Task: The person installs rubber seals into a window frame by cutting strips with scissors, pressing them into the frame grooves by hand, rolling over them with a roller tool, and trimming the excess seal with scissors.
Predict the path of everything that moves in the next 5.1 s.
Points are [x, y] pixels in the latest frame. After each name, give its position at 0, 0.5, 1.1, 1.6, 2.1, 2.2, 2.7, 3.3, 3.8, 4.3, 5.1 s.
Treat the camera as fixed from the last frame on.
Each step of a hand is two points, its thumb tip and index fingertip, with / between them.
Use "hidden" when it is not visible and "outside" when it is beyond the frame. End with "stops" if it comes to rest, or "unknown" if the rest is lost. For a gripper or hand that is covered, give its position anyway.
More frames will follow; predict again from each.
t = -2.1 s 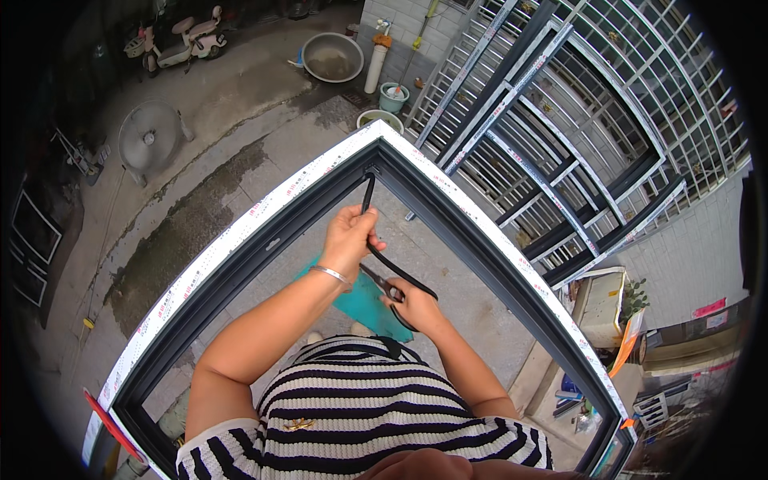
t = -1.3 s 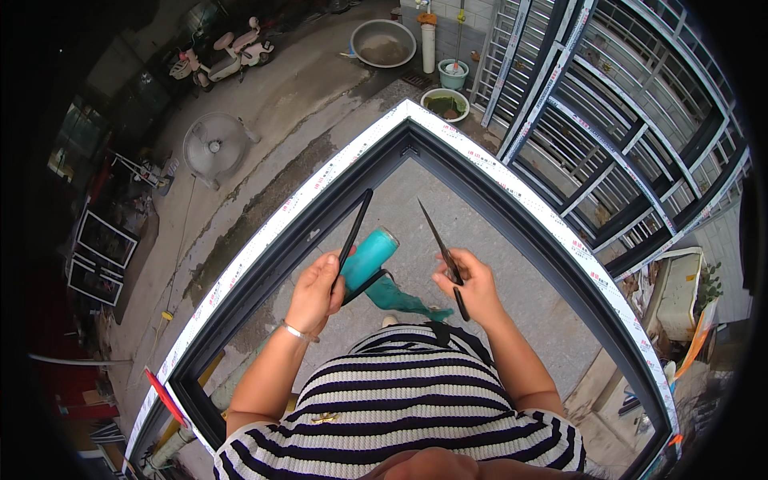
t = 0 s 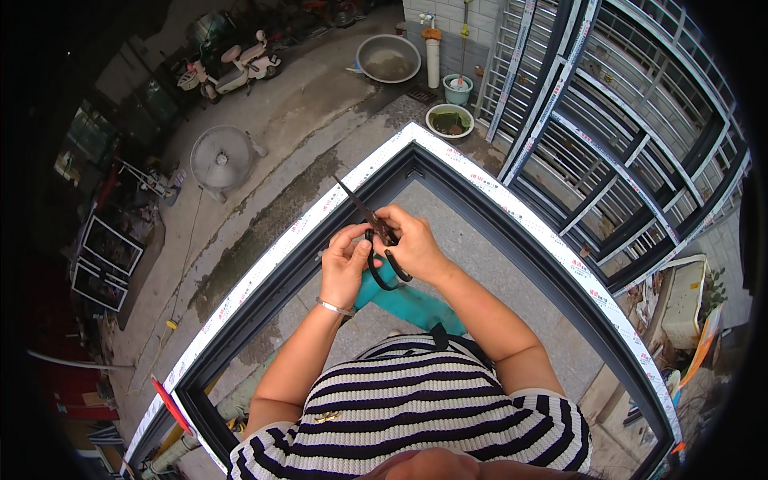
large black-handled scissors: [380, 228] [406, 239] [401, 242] [401, 241] [400, 245] stops
right hand: [377, 240]/[377, 222] [409, 264]/[412, 237] [402, 267]/[407, 236] [401, 267]/[406, 236] [399, 275]/[404, 240] [398, 275]/[404, 241] [395, 279]/[403, 244] stops

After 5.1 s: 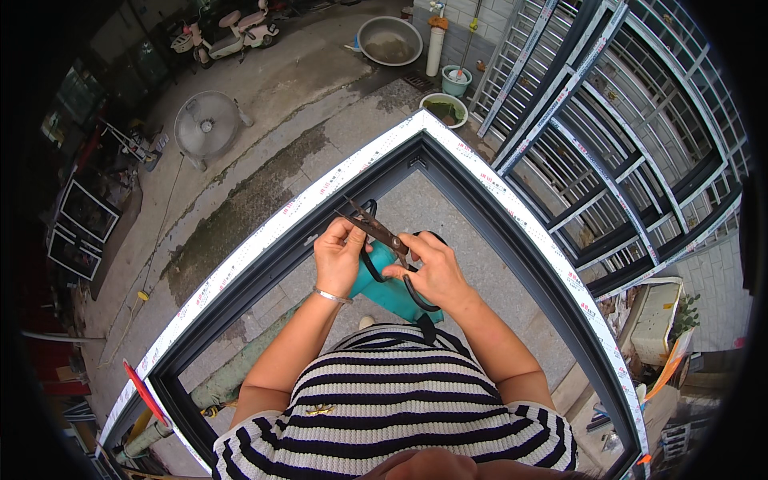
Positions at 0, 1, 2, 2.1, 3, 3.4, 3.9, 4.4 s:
large black-handled scissors: [392, 242] [409, 237] [396, 242] [398, 243] [261, 236] [273, 279] [96, 418] [130, 383]
long black rubber seal strip: [364, 244] [365, 239] [365, 243] [367, 245] [375, 239] [377, 217] stops
left hand: [364, 225]/[369, 229] [364, 226]/[369, 229] [363, 226]/[368, 226] [365, 226]/[370, 227] [372, 240]/[371, 224] [266, 305]/[275, 291] [89, 416]/[102, 416] [126, 377]/[130, 383]
right hand: [386, 277]/[398, 239] [391, 269]/[409, 237] [389, 276]/[407, 239] [391, 276]/[407, 242] [261, 323]/[248, 308] [295, 315]/[264, 292] [287, 331]/[275, 323] [360, 254]/[356, 250]

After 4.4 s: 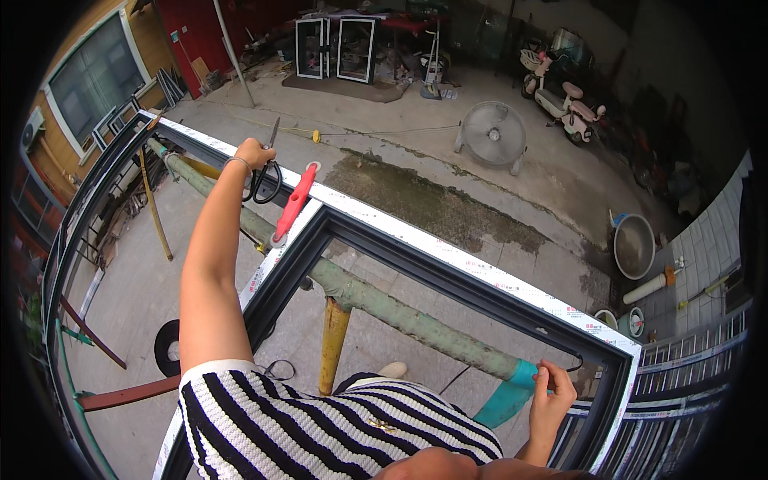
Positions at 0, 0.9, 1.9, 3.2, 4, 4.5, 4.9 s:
large black-handled scissors: [266, 161] [247, 159] [304, 187] stops
long black rubber seal strip: [580, 364] [580, 364] [601, 375] [604, 369] [605, 370] [601, 371] [599, 377]
left hand: [273, 155]/[266, 159] [254, 131]/[240, 122] [575, 363]/[590, 359] [575, 363]/[582, 358] [574, 369]/[583, 362] [576, 366]/[586, 360] [581, 368]/[599, 364]
right hand: [546, 370]/[544, 364] [574, 400]/[577, 399] [601, 384]/[605, 389] [600, 385]/[601, 383] [594, 390]/[597, 389] [591, 390]/[594, 389] [584, 394]/[588, 393]

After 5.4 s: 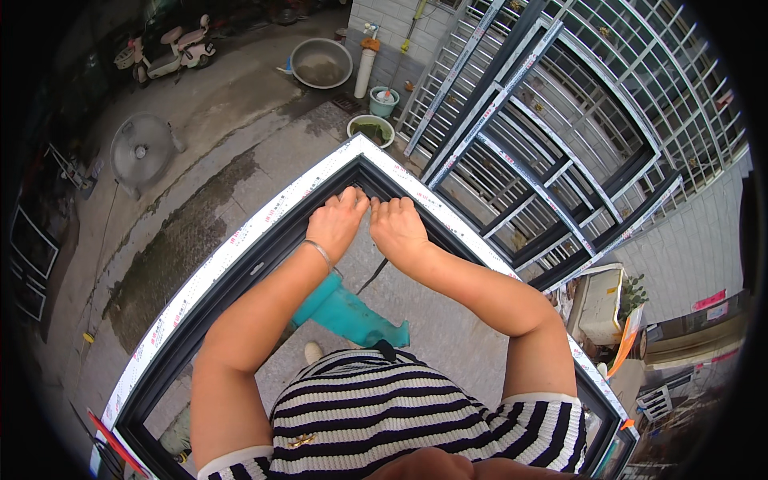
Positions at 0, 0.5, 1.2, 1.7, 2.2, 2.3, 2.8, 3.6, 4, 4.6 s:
long black rubber seal strip: [368, 199] [369, 196] [359, 195] [358, 190] [356, 189] [355, 189] [356, 192] [355, 188] [378, 221] [389, 241]
left hand: [349, 214]/[357, 193] [356, 220]/[366, 202] [330, 218]/[328, 218] [339, 216]/[344, 193] [341, 216]/[348, 191] [343, 216]/[348, 191] [337, 223]/[338, 204] [319, 235]/[318, 220] [309, 246]/[309, 219] [331, 239]/[329, 211]
right hand: [383, 225]/[380, 201] [382, 229]/[377, 204] [369, 229]/[367, 200] [369, 225]/[364, 195] [366, 229]/[362, 192] [368, 230]/[361, 192] [375, 228]/[363, 194] [377, 229]/[363, 195] [381, 270]/[390, 247] [381, 255]/[379, 249]

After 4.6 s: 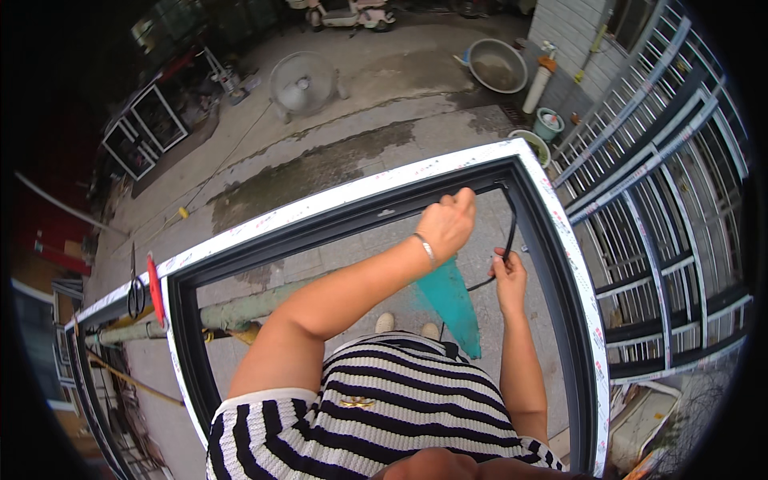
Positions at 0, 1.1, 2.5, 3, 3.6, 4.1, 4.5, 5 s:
long black rubber seal strip: [508, 248] [550, 323] [566, 478] [568, 476] outside outside outside outside
left hand: [459, 221]/[468, 195] [502, 201]/[497, 216] [555, 438]/[551, 436] [568, 439]/[559, 447] [566, 433]/[556, 439] [555, 471]/[551, 470] outside outside
right hand: [495, 259]/[495, 252] [571, 421]/[581, 418] outside outside outside outside outside outside

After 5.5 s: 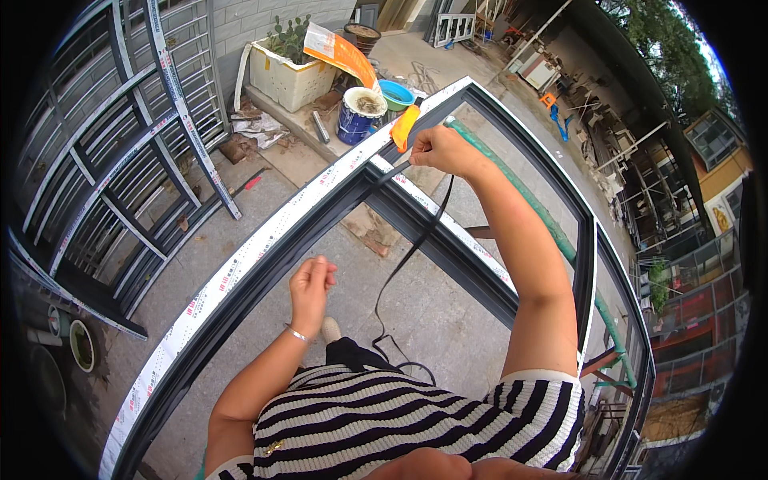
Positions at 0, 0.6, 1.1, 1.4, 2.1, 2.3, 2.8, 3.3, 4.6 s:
long black rubber seal strip: [391, 174] [392, 167] [383, 173] [389, 174] [391, 171] [390, 170] [391, 171] [393, 165] [389, 219]
orange and yellow cutting shears: [404, 126] [404, 126] [399, 116] [434, 124] [404, 197] [402, 199] [398, 199] [402, 193] [401, 200]
left hand: [312, 256]/[326, 266] [367, 177]/[366, 174] [360, 175]/[363, 171] [365, 174]/[366, 171] [371, 173]/[366, 170] [371, 170]/[366, 168] [367, 177]/[367, 173] [372, 168]/[369, 165] [387, 144]/[393, 136]
right hand: [412, 160]/[420, 155] [391, 159]/[405, 162] [378, 121]/[401, 116] [420, 140]/[428, 134] [397, 224]/[409, 202] [401, 235]/[410, 202] [398, 231]/[405, 205] [400, 223]/[407, 197] [422, 201]/[419, 182]

